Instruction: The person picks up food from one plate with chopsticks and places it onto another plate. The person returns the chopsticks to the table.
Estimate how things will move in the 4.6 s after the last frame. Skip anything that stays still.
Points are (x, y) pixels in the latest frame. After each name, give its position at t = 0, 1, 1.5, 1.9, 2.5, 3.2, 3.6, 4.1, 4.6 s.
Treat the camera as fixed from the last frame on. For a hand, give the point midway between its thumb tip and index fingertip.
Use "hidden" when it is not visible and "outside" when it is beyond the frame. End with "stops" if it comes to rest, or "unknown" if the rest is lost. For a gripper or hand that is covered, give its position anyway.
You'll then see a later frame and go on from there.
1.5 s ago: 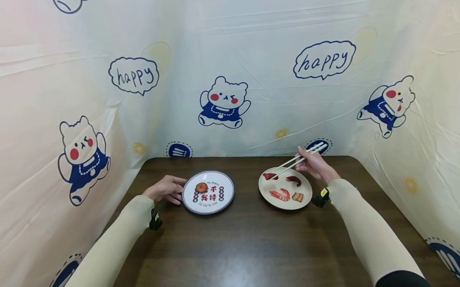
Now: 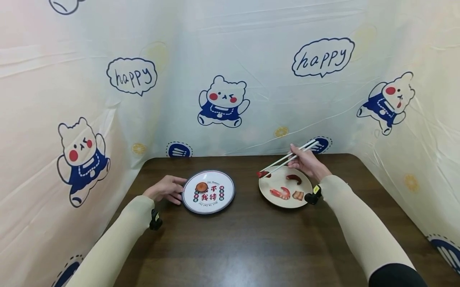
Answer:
pair of pale chopsticks: (290, 158) (282, 159) (273, 161) (269, 161) (268, 162) (259, 162) (254, 163) (249, 165) (244, 166)
red rectangular piece of meat: (264, 175) (256, 174) (248, 177) (244, 177) (244, 179) (235, 179) (228, 179) (224, 181) (218, 182)
right hand: (284, 150) (276, 150) (269, 153) (264, 153) (263, 154) (254, 154) (250, 154) (244, 157) (237, 159)

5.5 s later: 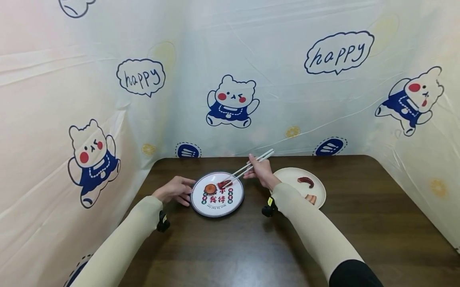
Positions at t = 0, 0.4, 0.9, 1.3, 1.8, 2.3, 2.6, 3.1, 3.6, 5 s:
pair of pale chopsticks: (248, 167) (247, 168) (247, 169) (247, 168) (246, 166) (252, 161) (255, 159) (259, 159) (266, 161) (293, 167)
right hand: (243, 159) (241, 160) (242, 160) (241, 160) (241, 158) (244, 153) (247, 152) (251, 151) (261, 153) (286, 158)

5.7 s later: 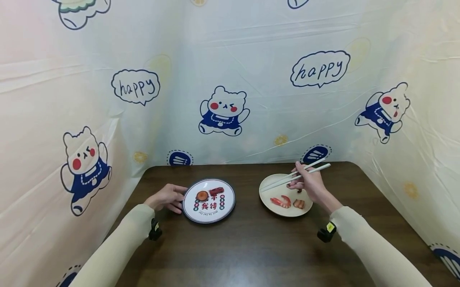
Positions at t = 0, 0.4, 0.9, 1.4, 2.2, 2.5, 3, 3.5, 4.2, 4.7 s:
pair of pale chopsticks: (295, 175) (300, 176) (308, 179) (313, 184) (316, 185) (313, 186) (311, 186) (311, 188) (312, 187) (311, 180)
right hand: (288, 167) (295, 168) (302, 171) (306, 176) (307, 178) (304, 180) (301, 180) (302, 182) (304, 180) (305, 174)

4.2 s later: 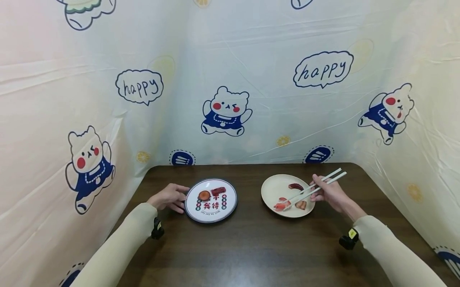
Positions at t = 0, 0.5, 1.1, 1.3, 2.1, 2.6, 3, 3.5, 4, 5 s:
pair of pale chopsticks: (314, 188) (313, 181) (313, 174) (314, 172) (313, 171) (312, 171) (309, 170) (305, 169) (301, 169) (286, 170)
pink shrimp: (283, 205) (283, 196) (284, 189) (284, 187) (285, 184) (284, 184) (281, 183) (276, 183) (271, 183) (258, 184)
right hand: (306, 181) (307, 174) (308, 166) (308, 165) (308, 164) (308, 164) (305, 163) (301, 162) (296, 162) (281, 163)

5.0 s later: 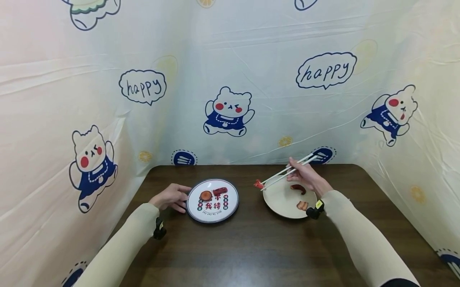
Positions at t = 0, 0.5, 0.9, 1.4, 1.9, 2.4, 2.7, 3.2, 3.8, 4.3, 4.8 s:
pair of pale chopsticks: (288, 171) (282, 173) (277, 174) (271, 175) (265, 176) (257, 177) (254, 177) (247, 178) (237, 181) (234, 182) (232, 183)
pink shrimp: (259, 185) (253, 187) (249, 188) (244, 190) (238, 191) (230, 193) (226, 195) (221, 197) (211, 203) (207, 205) (206, 206)
right hand: (283, 164) (277, 166) (272, 165) (267, 167) (260, 168) (251, 169) (247, 170) (240, 171) (229, 174) (225, 176) (224, 176)

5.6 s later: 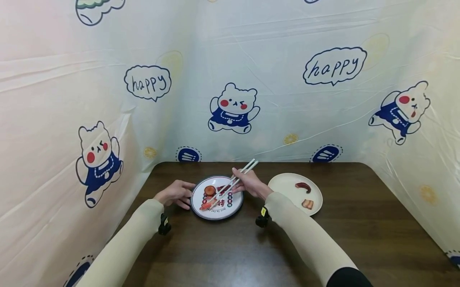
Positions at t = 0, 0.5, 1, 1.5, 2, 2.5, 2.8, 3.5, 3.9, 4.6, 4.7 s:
pair of pale chopsticks: (234, 182) (233, 183) (234, 184) (236, 180) (242, 175) (250, 171) (255, 169) (263, 166) (270, 164) (285, 163) (287, 163)
right hand: (226, 174) (226, 174) (225, 174) (229, 171) (234, 167) (243, 164) (247, 162) (258, 158) (264, 156) (279, 155) (281, 155)

